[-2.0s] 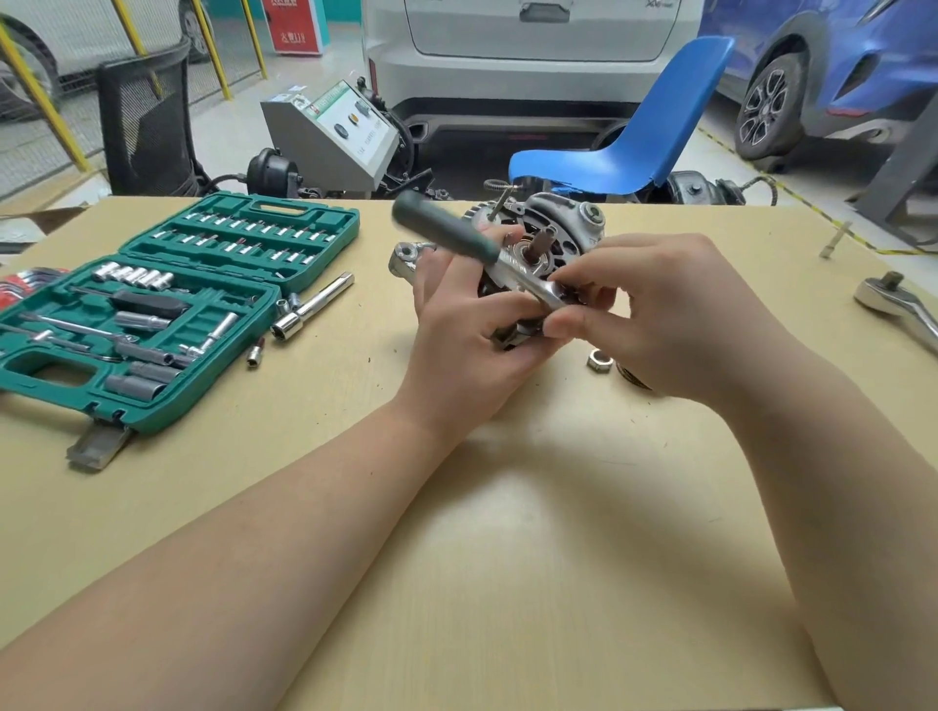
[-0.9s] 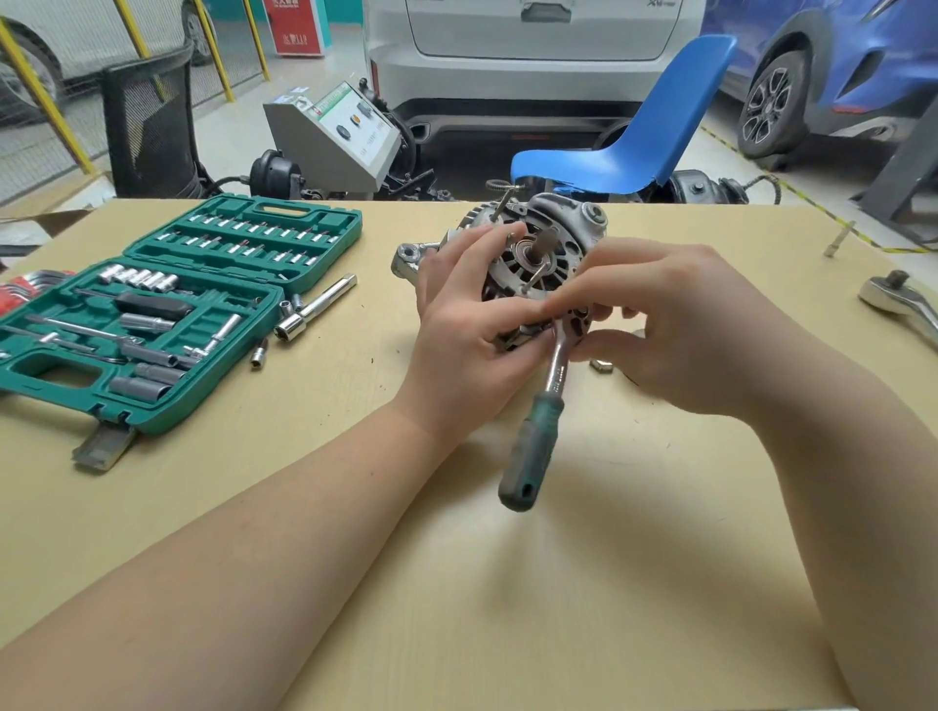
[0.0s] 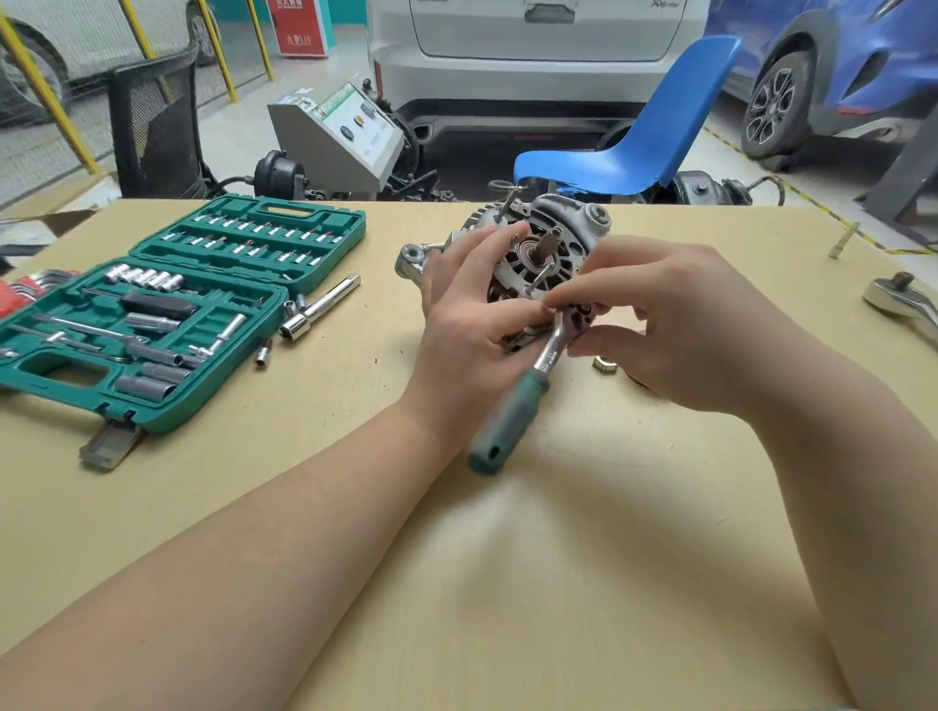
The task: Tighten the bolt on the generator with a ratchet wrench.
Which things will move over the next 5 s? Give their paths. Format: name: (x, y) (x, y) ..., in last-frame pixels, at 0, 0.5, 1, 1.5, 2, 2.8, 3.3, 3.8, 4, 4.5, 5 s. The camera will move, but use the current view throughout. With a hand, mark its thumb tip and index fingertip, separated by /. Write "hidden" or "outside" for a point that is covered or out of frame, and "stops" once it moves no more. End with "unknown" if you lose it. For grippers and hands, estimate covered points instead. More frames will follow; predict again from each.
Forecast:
green-handled ratchet wrench: (529, 386) (516, 370) (494, 318) (485, 259) (494, 245) (518, 375) (490, 308) (486, 296) (491, 255) (492, 260) (489, 295)
left hand: (563, 323)/(560, 309) (563, 329)/(554, 317) (561, 320)/(549, 292) (557, 320)/(554, 313) (563, 322)/(558, 316) (559, 326)/(547, 313) (560, 320)/(547, 299) (560, 323)/(553, 316) (564, 325)/(557, 312) (563, 324)/(560, 303) (560, 325)/(554, 309)
right hand: (569, 340)/(553, 305) (561, 341)/(554, 304) (560, 328)/(557, 301) (551, 311)/(573, 310) (552, 311)/(577, 309) (570, 338)/(556, 304) (560, 330)/(562, 303) (559, 328)/(560, 299) (558, 323)/(571, 300) (561, 325)/(572, 303) (561, 334)/(565, 305)

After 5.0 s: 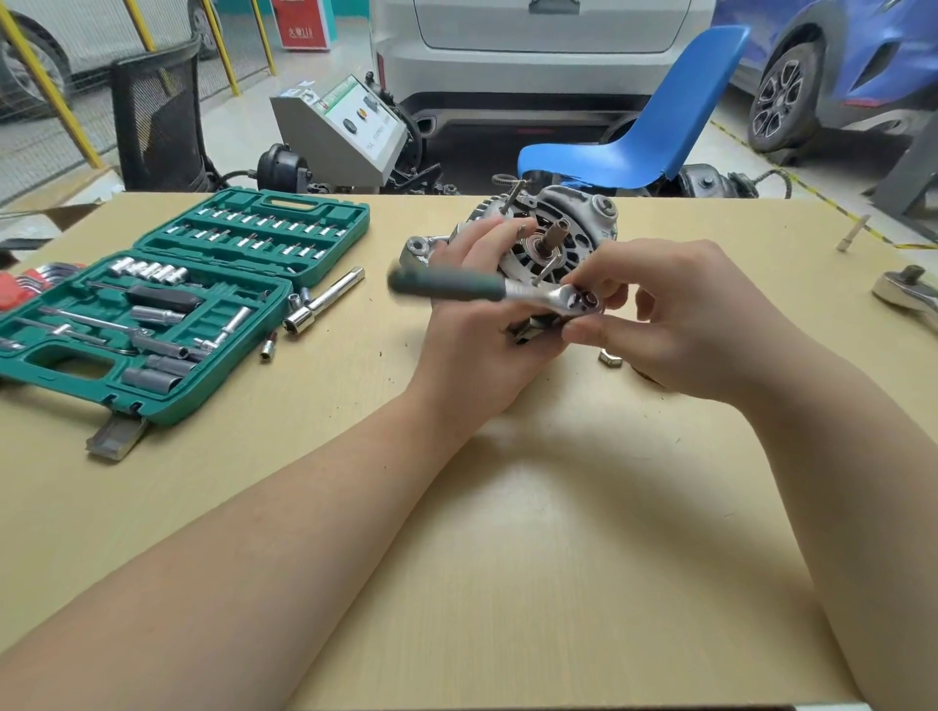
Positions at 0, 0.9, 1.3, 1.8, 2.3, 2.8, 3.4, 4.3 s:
green-handled ratchet wrench: (495, 287) (500, 338) (546, 396) (529, 340) (499, 288) (496, 270) (508, 236) (497, 246)
left hand: (566, 318)/(560, 302) (560, 319)/(545, 321) (553, 320)/(557, 323) (567, 319)/(559, 293) (566, 317)/(560, 311) (566, 317)/(558, 294) (569, 316)/(565, 305) (569, 318)/(563, 301)
right hand: (568, 326)/(572, 297) (559, 325)/(544, 287) (571, 337)/(561, 327) (576, 323)/(567, 307) (566, 318)/(562, 296) (561, 316)/(559, 292) (563, 310)/(561, 284) (557, 309)/(572, 294)

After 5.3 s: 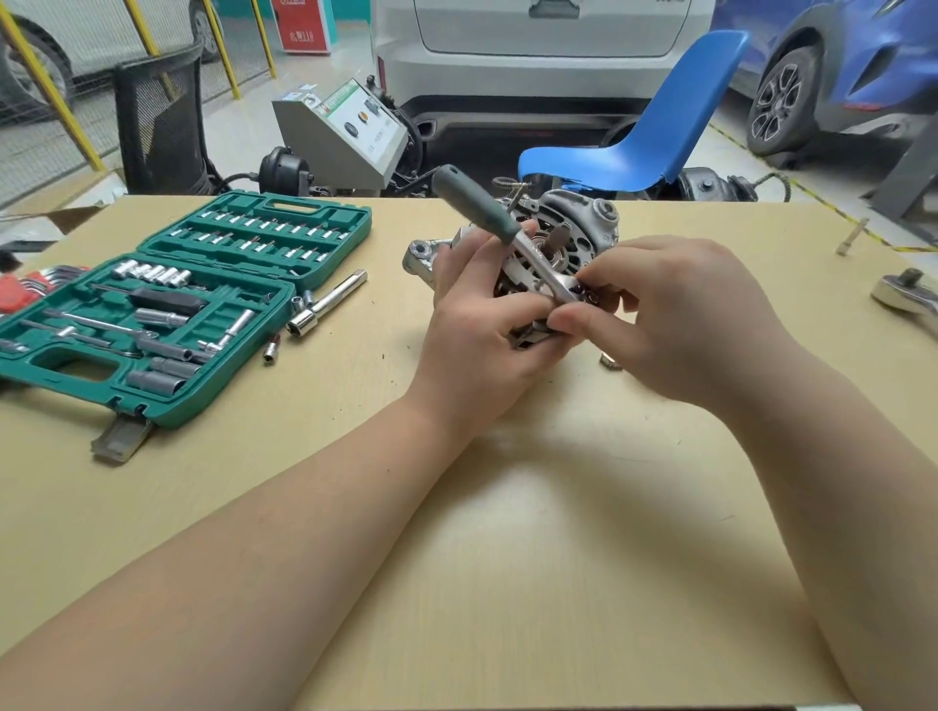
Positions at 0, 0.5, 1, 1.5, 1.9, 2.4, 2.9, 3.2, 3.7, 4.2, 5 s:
green-handled ratchet wrench: (511, 233) (510, 252) (510, 326) (533, 384) (505, 307) (526, 368) (523, 377) (507, 251) (503, 281) (510, 333) (487, 320)
left hand: (568, 322)/(564, 313) (570, 318)/(566, 301) (569, 318)/(557, 300) (566, 323)/(557, 304) (568, 321)/(557, 291) (566, 323)/(558, 318) (566, 325)/(558, 314) (569, 318)/(565, 311) (567, 322)/(559, 293) (568, 323)/(558, 293) (555, 320)/(537, 293)
right hand: (558, 307)/(582, 297) (567, 313)/(579, 298) (564, 328)/(565, 298) (569, 336)/(560, 300) (565, 332)/(567, 300) (570, 340)/(560, 297) (572, 342)/(558, 301) (564, 322)/(575, 299) (567, 328)/(569, 298) (567, 335)/(560, 294) (539, 315)/(551, 302)

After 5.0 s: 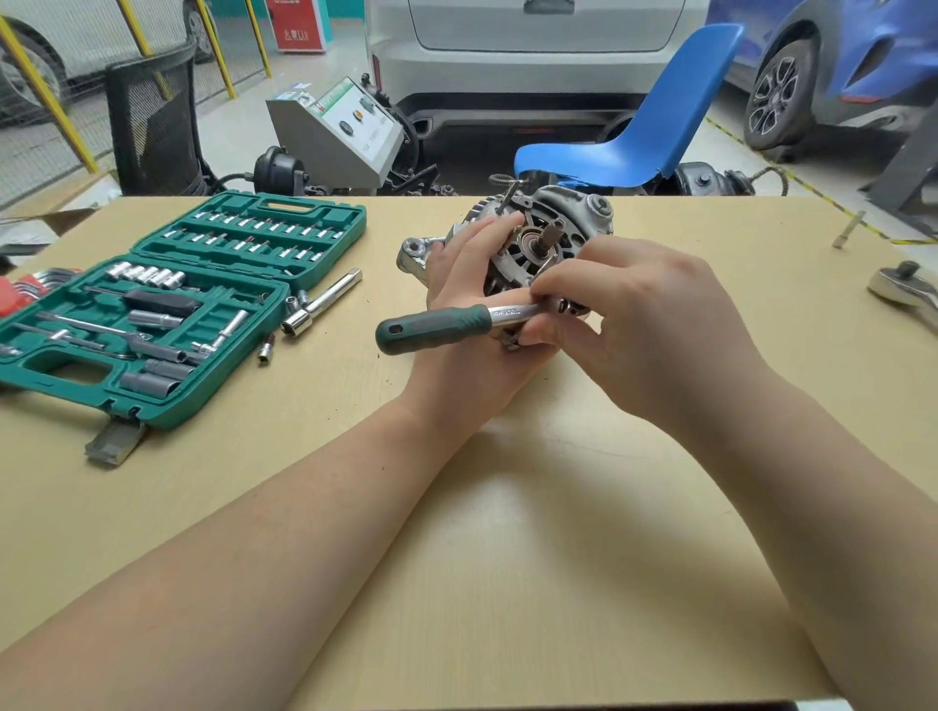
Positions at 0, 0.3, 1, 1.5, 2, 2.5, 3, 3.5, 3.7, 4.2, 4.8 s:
green-handled ratchet wrench: (481, 318) (481, 320) (487, 316) (504, 333) (488, 265) (482, 243) (490, 317) (525, 384) (515, 382) (507, 392) (503, 392)
left hand: (550, 317)/(531, 289) (557, 310)/(517, 240) (558, 312)/(493, 228) (570, 321)/(508, 233) (559, 313)/(511, 243) (561, 314)/(517, 244) (565, 323)/(513, 241) (546, 317)/(508, 242) (547, 318)/(503, 240) (531, 325)/(496, 244) (532, 336)/(510, 236)
right hand: (532, 312)/(545, 299) (540, 311)/(546, 298) (549, 308)/(552, 272) (560, 309)/(545, 308) (539, 286)/(553, 288) (519, 271)/(549, 286) (554, 309)/(537, 306) (556, 338)/(537, 321) (553, 335)/(534, 318) (528, 358)/(527, 325) (525, 350)/(527, 326)

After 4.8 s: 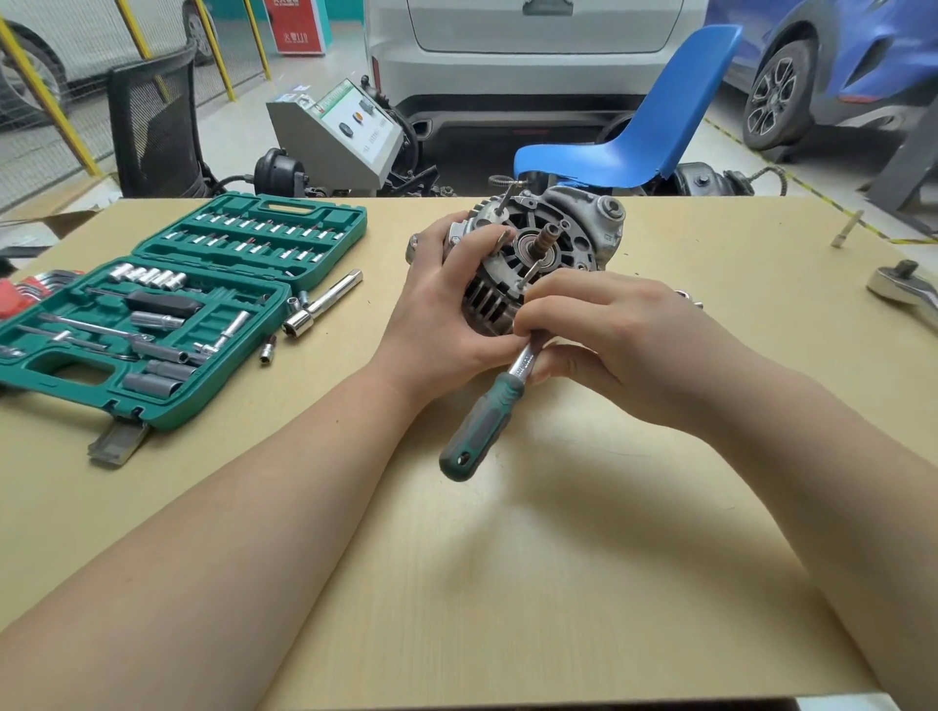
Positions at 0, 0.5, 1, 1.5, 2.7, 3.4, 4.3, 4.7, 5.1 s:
green-handled ratchet wrench: (504, 391) (492, 371) (483, 357) (475, 329) (699, 210) (712, 274) stops
silver generator (alternator): (523, 262) (524, 257) (526, 257) (527, 255) (528, 259) (525, 260) (527, 257) (530, 268) (482, 274)
left hand: (533, 335)/(510, 236) (531, 331)/(499, 221) (539, 323)/(499, 216) (542, 317)/(501, 222) (553, 327)/(502, 213) (550, 334)/(496, 214) (550, 332)/(497, 217) (477, 254)/(492, 224) (383, 231)/(417, 256)
right hand: (526, 350)/(527, 325) (519, 334)/(529, 315) (518, 321)/(535, 305) (529, 298)/(561, 312) (700, 229)/(682, 260) (716, 274)/(721, 290) (630, 246)/(637, 221) (604, 188)/(562, 213) (550, 169)/(532, 198)

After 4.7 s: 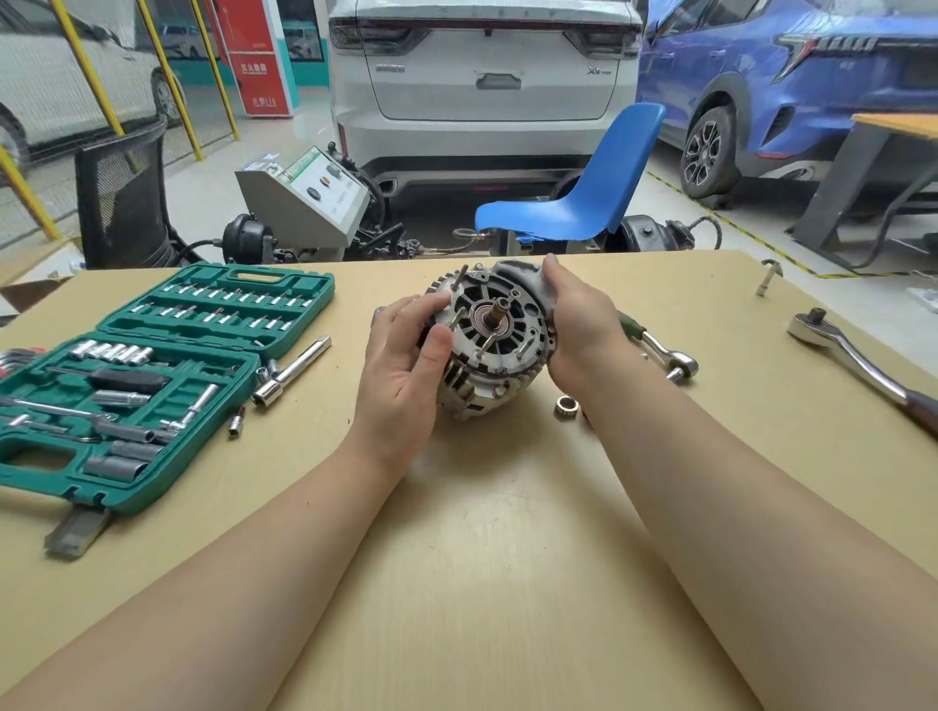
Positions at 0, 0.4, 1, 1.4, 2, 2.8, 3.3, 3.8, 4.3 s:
silver generator (alternator): (487, 334) (444, 339) (436, 358) (430, 373) (425, 384) (434, 352) (415, 343) (429, 348) (456, 355)
left hand: (436, 327)/(448, 298) (349, 303)/(382, 322) (362, 308)/(427, 323) (362, 309)/(412, 326) (361, 314)/(414, 328) (350, 293)/(408, 301) (306, 298)/(355, 303) unknown
right hand: (548, 260)/(514, 281) (499, 249)/(485, 272) (496, 273)/(482, 281) (532, 271)/(475, 292) (459, 324)/(501, 272) (483, 324)/(529, 245) (483, 335)/(465, 288) (514, 341)/(483, 267) (546, 312)/(510, 271)

